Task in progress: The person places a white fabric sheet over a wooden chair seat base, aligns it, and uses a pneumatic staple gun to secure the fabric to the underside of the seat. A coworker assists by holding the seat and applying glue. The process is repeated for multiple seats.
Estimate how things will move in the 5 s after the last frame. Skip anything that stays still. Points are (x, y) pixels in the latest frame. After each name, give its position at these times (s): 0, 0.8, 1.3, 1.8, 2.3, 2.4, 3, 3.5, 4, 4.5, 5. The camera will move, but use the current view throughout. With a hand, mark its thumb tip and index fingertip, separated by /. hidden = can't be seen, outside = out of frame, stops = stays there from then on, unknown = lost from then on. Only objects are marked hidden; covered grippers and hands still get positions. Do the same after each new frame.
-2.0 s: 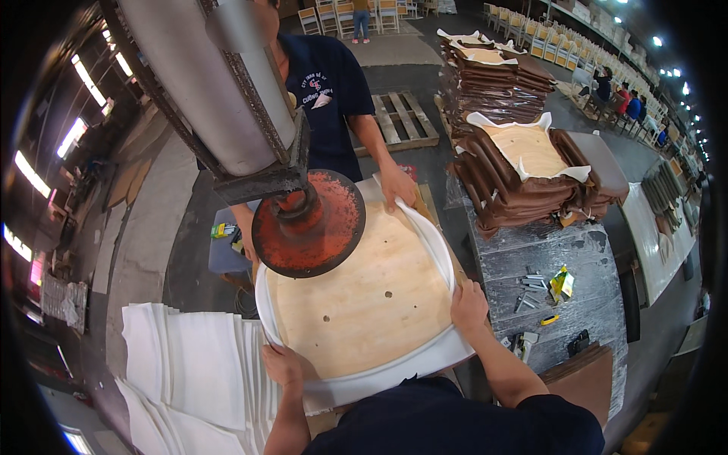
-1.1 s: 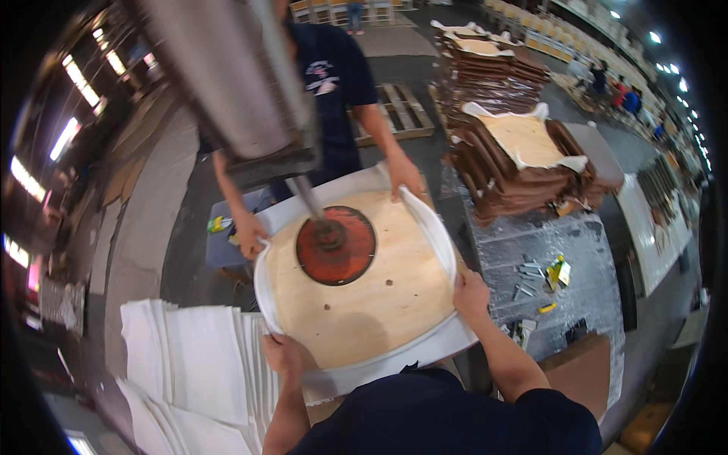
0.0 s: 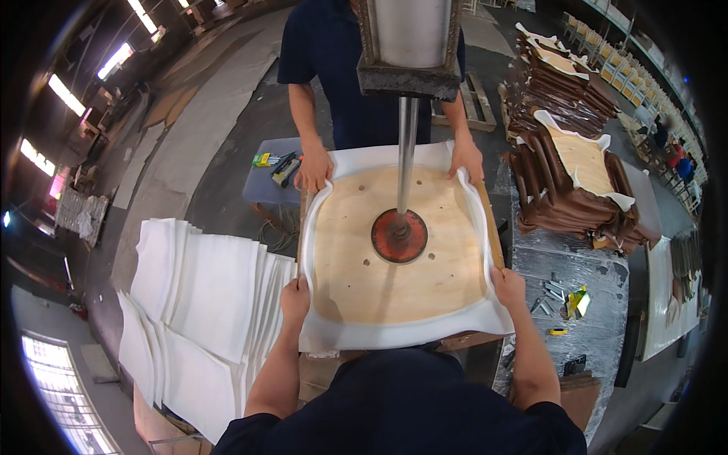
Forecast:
wooden seat board with white padding and brown cover: (397, 245) (400, 246) (401, 246) (399, 249) (396, 243) (404, 243) (419, 241) (426, 248) (410, 243) (400, 240) (401, 242)
gray pneumatic staple gun: (527, 351) (527, 351) (527, 351) (527, 351) (527, 351) (527, 351) (533, 351) (530, 348) (516, 373) (489, 353) (474, 310)
left hand: (304, 273)/(301, 286) (359, 243)/(351, 246) (363, 259)/(359, 258) (350, 321)/(365, 339) (350, 300)/(357, 302) (358, 301)/(369, 304) (429, 314)/(424, 309) (427, 321)/(426, 305) (447, 315)/(441, 309) (446, 317)/(439, 312) (455, 298)/(448, 297)
right hand: (490, 267)/(498, 278) (434, 243)/(433, 224) (426, 264)/(431, 241) (438, 321)/(428, 333) (428, 297)/(420, 302) (431, 298)/(420, 303) (519, 361)/(524, 363) (524, 353)/(532, 351) (503, 372)/(512, 361) (473, 364)/(481, 343) (466, 317)/(471, 323)

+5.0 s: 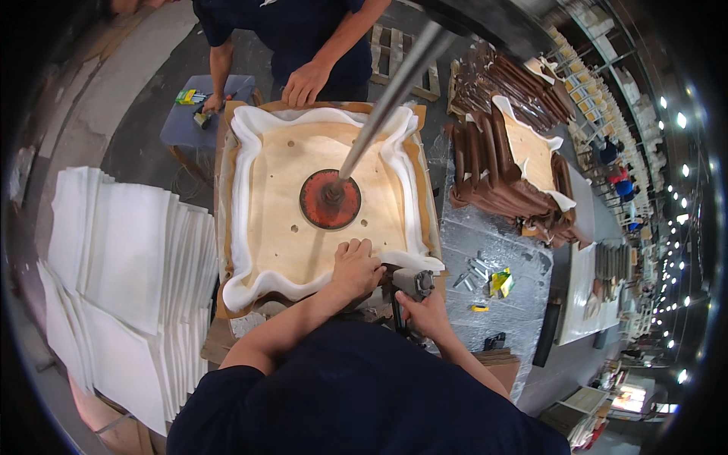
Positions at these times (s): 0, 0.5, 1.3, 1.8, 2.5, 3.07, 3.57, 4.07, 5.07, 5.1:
gray pneumatic staple gun: (408, 288) (406, 272) (401, 270) (397, 274) (395, 288) (321, 300) (317, 294) (369, 324) (393, 267) (394, 266)
left hand: (384, 269)/(375, 267) (379, 273)/(372, 267) (378, 270)/(374, 267) (375, 267)/(371, 259) (300, 296)/(292, 289) (310, 287)/(304, 286) (312, 287)/(306, 287) (350, 281)/(346, 271) (373, 275)/(369, 269) (372, 275)/(369, 269)
right hand: (397, 292)/(400, 298) (395, 279)/(404, 285) (391, 279)/(398, 285) (385, 279)/(394, 280) (383, 294)/(399, 275) (318, 311)/(327, 297) (313, 309)/(326, 299) (356, 321)/(380, 298) (382, 279)/(398, 273) (382, 279)/(398, 272)

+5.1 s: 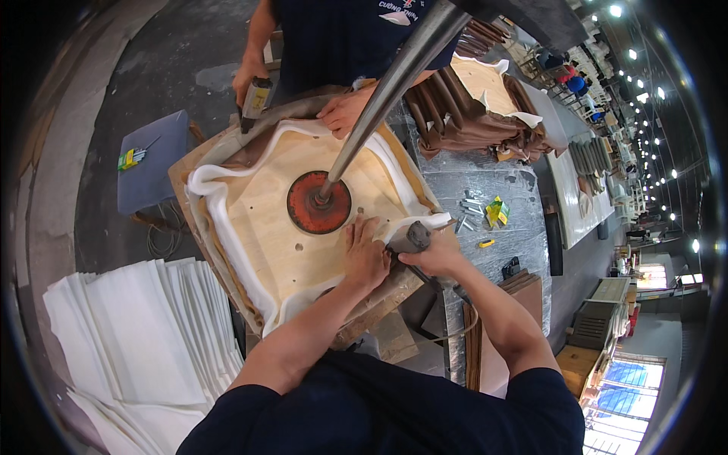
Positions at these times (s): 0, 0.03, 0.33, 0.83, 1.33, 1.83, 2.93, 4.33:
gray pneumatic staple gun: (408, 242) (409, 241) (417, 243) (407, 241) (407, 250) (407, 259) (398, 267) (388, 274)
left hand: (388, 254)/(382, 250) (387, 255)/(381, 250) (387, 258)/(383, 250) (387, 264)/(379, 256) (382, 265)/(376, 257) (375, 266)/(369, 263) (368, 273)/(363, 266) (361, 280)/(357, 276)
right hand: (401, 256)/(411, 243) (400, 255)/(411, 242) (407, 259)/(412, 244) (400, 257)/(409, 242) (394, 267)/(401, 247) (397, 278)/(403, 261) (388, 283)/(392, 266) (375, 290)/(379, 275)

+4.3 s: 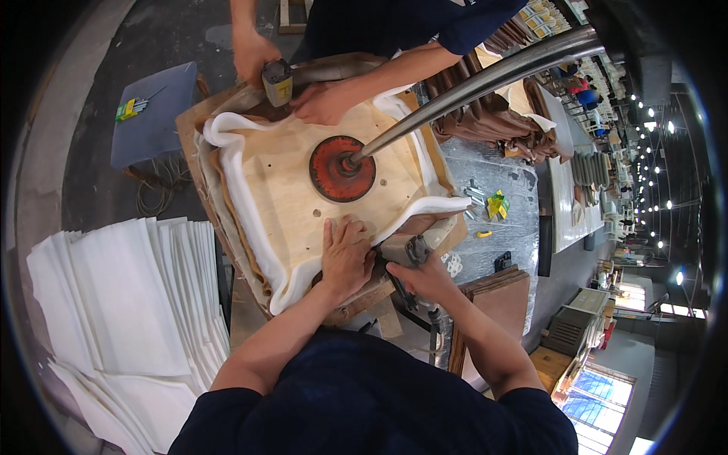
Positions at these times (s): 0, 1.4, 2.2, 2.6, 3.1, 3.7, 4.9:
gray pneumatic staple gun: (403, 254) (393, 258) (387, 266) (391, 264) (386, 272) (383, 265) (376, 293)
left hand: (372, 256)/(368, 252) (360, 259)/(357, 252) (354, 257)/(352, 256) (356, 264)/(347, 226) (355, 251)/(349, 218) (346, 245)/(350, 221) (338, 313)/(340, 299)
right hand: (389, 268)/(392, 254) (377, 272)/(384, 247) (373, 284)/(380, 256) (376, 278)/(384, 258) (372, 286)/(378, 261) (366, 282)/(375, 257) (370, 303)/(384, 269)

